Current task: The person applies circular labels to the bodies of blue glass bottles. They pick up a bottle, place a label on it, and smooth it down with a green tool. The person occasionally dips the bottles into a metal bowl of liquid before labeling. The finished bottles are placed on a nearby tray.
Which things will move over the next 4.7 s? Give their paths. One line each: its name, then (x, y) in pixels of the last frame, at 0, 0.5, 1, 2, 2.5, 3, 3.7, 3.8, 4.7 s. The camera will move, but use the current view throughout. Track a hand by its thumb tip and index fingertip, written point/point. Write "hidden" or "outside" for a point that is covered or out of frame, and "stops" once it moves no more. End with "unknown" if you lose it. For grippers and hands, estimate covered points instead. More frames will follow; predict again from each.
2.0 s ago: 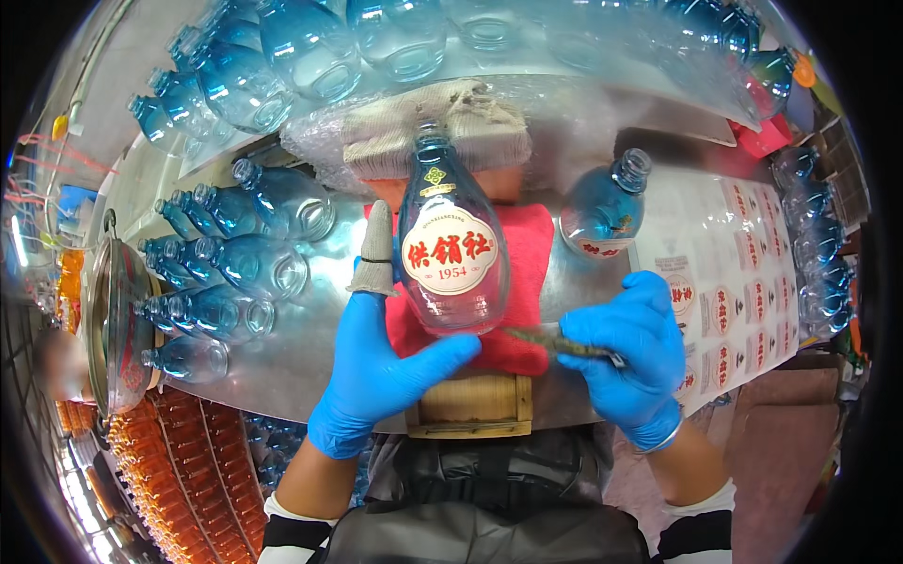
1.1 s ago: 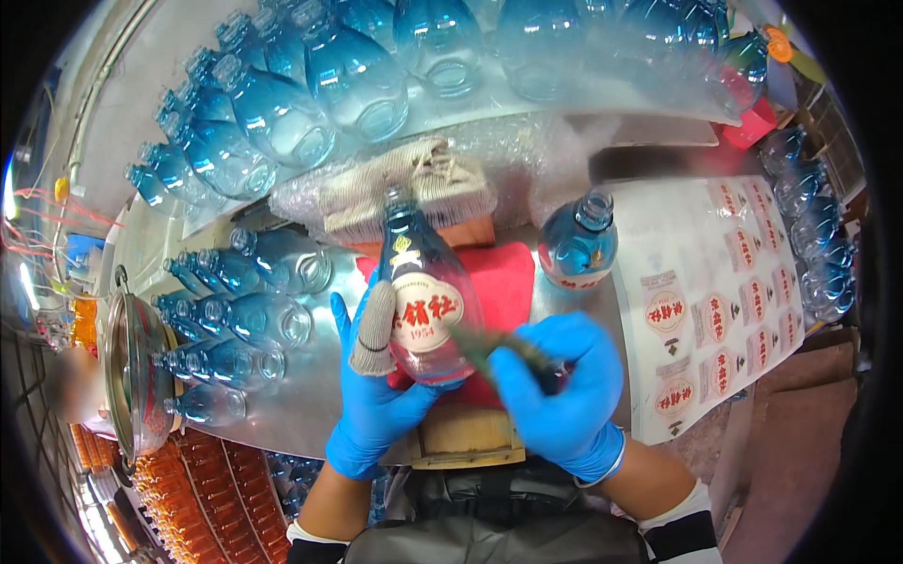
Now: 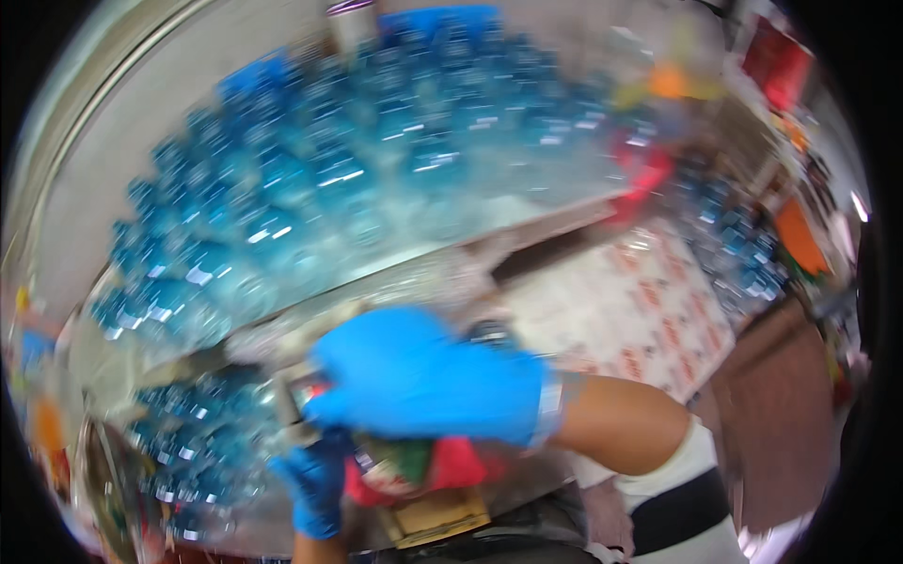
blue glass bottle: (327, 399) (676, 492) (682, 438) hidden hidden hidden hidden hidden hidden
green scraper tool: (398, 460) (621, 464) (673, 453) hidden hidden hidden (230, 533) (232, 535) hidden
blue glass bottle: hidden hidden hidden hidden (116, 558) (118, 516) (118, 517) (115, 516) (124, 507)
blue glass bottle: (204, 525) (204, 525) (204, 525) (204, 525) (204, 525) (204, 525) (201, 525) (201, 527) (110, 480)
left hand: (277, 453)/(282, 385) (304, 437)/(295, 366) (538, 389)/(487, 333) (514, 435)/(504, 410) (191, 516)/(190, 521) (131, 509)/(112, 484) (119, 497)/(114, 479) (113, 491)/(112, 476) (147, 502)/(111, 461)
right hand: (318, 403)/(330, 373) (695, 503)/(699, 488) (690, 438)/(690, 445) (707, 393)/(711, 392) unknown

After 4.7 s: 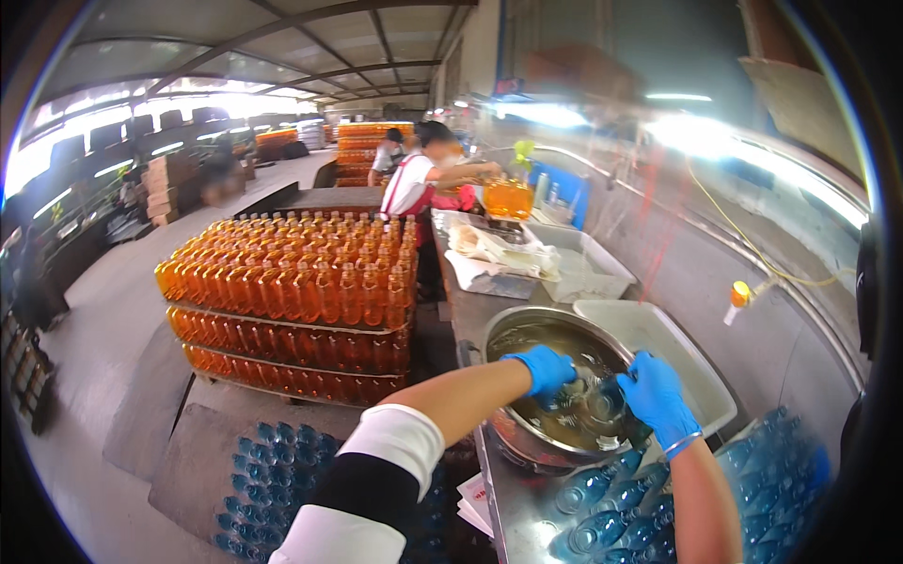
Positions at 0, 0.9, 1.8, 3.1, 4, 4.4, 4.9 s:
green scraper tool: hidden hidden (670, 517) outside hidden hidden hidden
blue glass bottle: (562, 389) (562, 357) (591, 340) (656, 418) hidden hidden hidden
blue glass bottle: (610, 399) (631, 394) (631, 394) hidden hidden hidden hidden
blue glass bottle: (583, 491) (583, 491) (640, 467) hidden hidden hidden hidden
left hand: (545, 407)/(592, 373) (572, 366)/(577, 323) (594, 354)/(582, 302) (617, 434)/(600, 368) unknown
right hand: (622, 380)/(637, 374) (675, 450)/(673, 449) (661, 448)/(674, 439) (681, 498)/(678, 488) unknown

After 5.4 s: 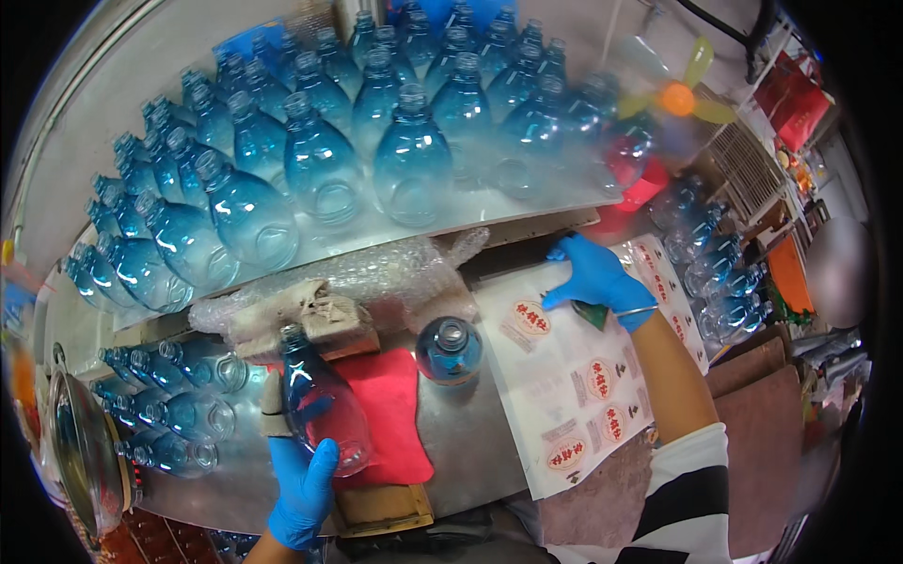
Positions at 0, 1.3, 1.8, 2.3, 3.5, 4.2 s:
green scraper tool: (591, 313) (578, 304) (503, 494) (407, 456) (398, 482) (420, 480)
round white and red label: (529, 321) (544, 256) (407, 500) (312, 441) (319, 428) (318, 427)
left hand: (337, 442)/(276, 372) (388, 462)/(302, 381) (345, 430)/(315, 358) (339, 440)/(309, 361) (313, 388)/(324, 358) (317, 448)/(298, 369)
right hand: (546, 300)/(555, 256) (562, 255)/(567, 248) (466, 458)/(445, 449) (335, 405)/(338, 387) (358, 434)/(383, 422) (373, 427)/(387, 415)

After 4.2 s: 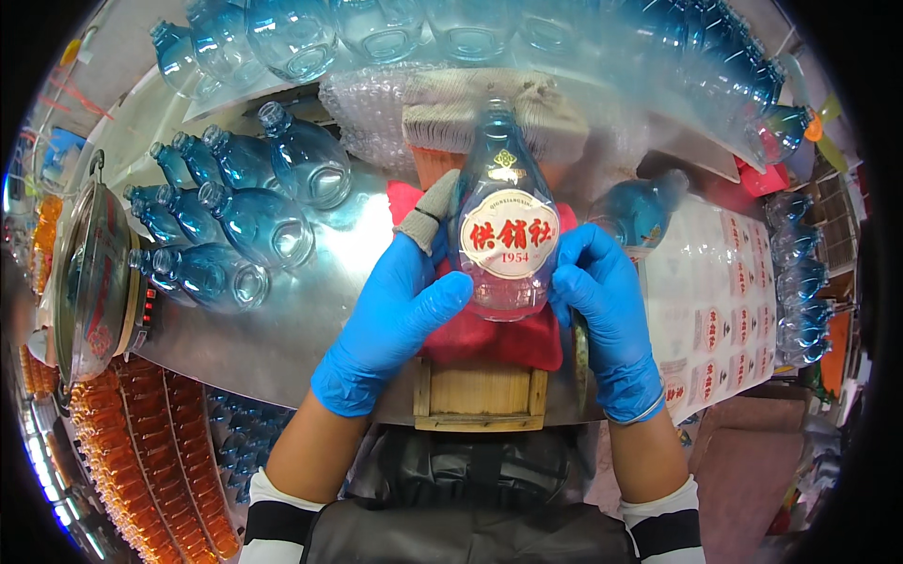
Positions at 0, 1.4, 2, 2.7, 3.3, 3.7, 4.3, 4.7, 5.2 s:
green scraper tool: (580, 360) (608, 318) (578, 308) (493, 341) (569, 313) (564, 321) (565, 311) (483, 346) (611, 330)
left hand: (477, 275)/(456, 181) (487, 283)/(462, 180) (491, 288)/(458, 184) (506, 235)/(477, 162) (501, 276)/(451, 162) (476, 277)/(447, 174) (492, 288)/(454, 171) (508, 308)/(470, 173) (492, 311)/(467, 186)
right hand: (547, 272)/(562, 265) (645, 273)/(604, 269) (588, 289)/(591, 289) (495, 382)/(466, 359) (571, 294)/(587, 283) (575, 302)/(593, 287) (576, 291)/(582, 287) (504, 375)/(475, 373) (591, 290)/(593, 276)

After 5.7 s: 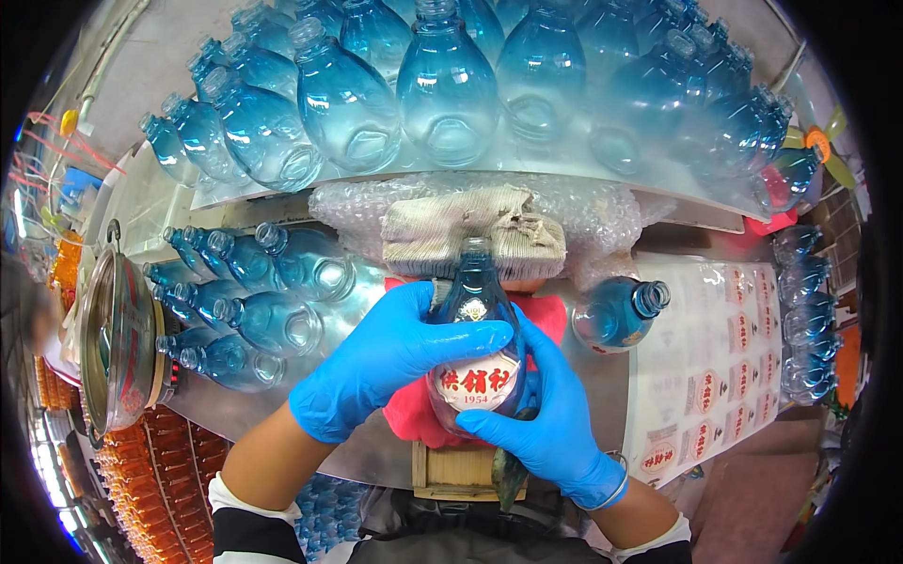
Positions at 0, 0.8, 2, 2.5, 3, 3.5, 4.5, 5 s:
green scraper tool: (509, 472) (511, 474) (510, 345) (500, 279) (510, 448) (511, 459) (529, 467) (527, 449)
round white and red label: (477, 378) (478, 381) (484, 378) (489, 375) (492, 360) (494, 346) (485, 352) (482, 373)
left hand: (501, 334)/(505, 314) (495, 338)/(502, 315) (495, 427)/(455, 297) (497, 429)/(452, 299) (499, 418)/(420, 295) (484, 412)/(402, 303) (465, 399)/(433, 280) (459, 372)/(461, 291)
right hand: (467, 419)/(514, 315) (467, 421)/(514, 316) (504, 354)/(507, 306) (494, 278)/(489, 233) (530, 481)/(499, 484) (537, 462)/(516, 465) (504, 398)/(531, 400) (506, 354)/(516, 286)

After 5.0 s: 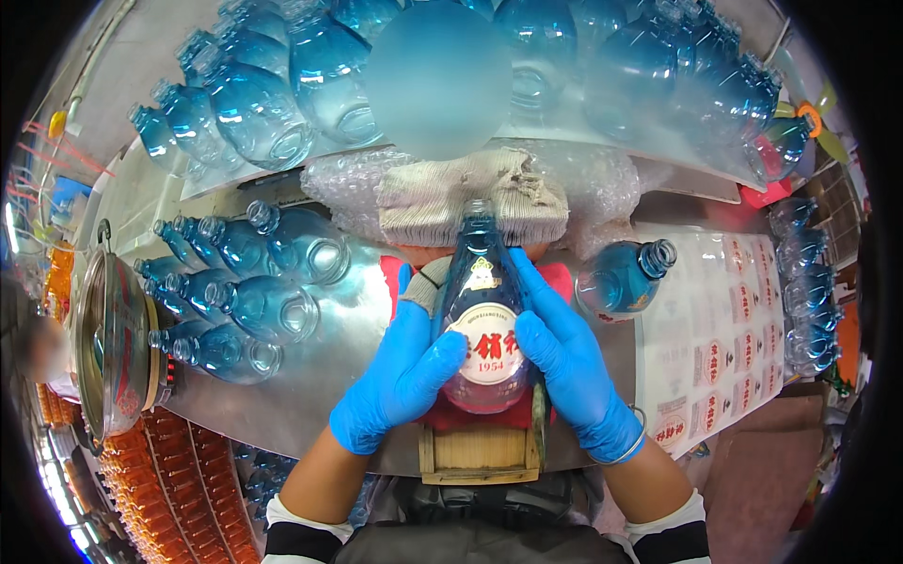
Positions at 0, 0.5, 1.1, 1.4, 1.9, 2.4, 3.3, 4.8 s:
green scraper tool: (539, 423) (535, 418) (554, 419) (565, 415) (549, 415) (558, 414) (595, 341) (522, 397)
left hand: (464, 341)/(460, 262) (460, 325)/(449, 262) (460, 339)/(455, 260) (461, 352)/(455, 267) (446, 322)/(442, 269) (441, 319)/(442, 270) (445, 317)/(467, 261) (496, 248)/(501, 277)
right hand: (511, 322)/(517, 254) (506, 333)/(513, 257) (501, 350)/(506, 259) (503, 363)/(501, 269) (495, 333)/(493, 264) (513, 318)/(496, 271) (565, 354)/(575, 318) (555, 406)/(527, 400)

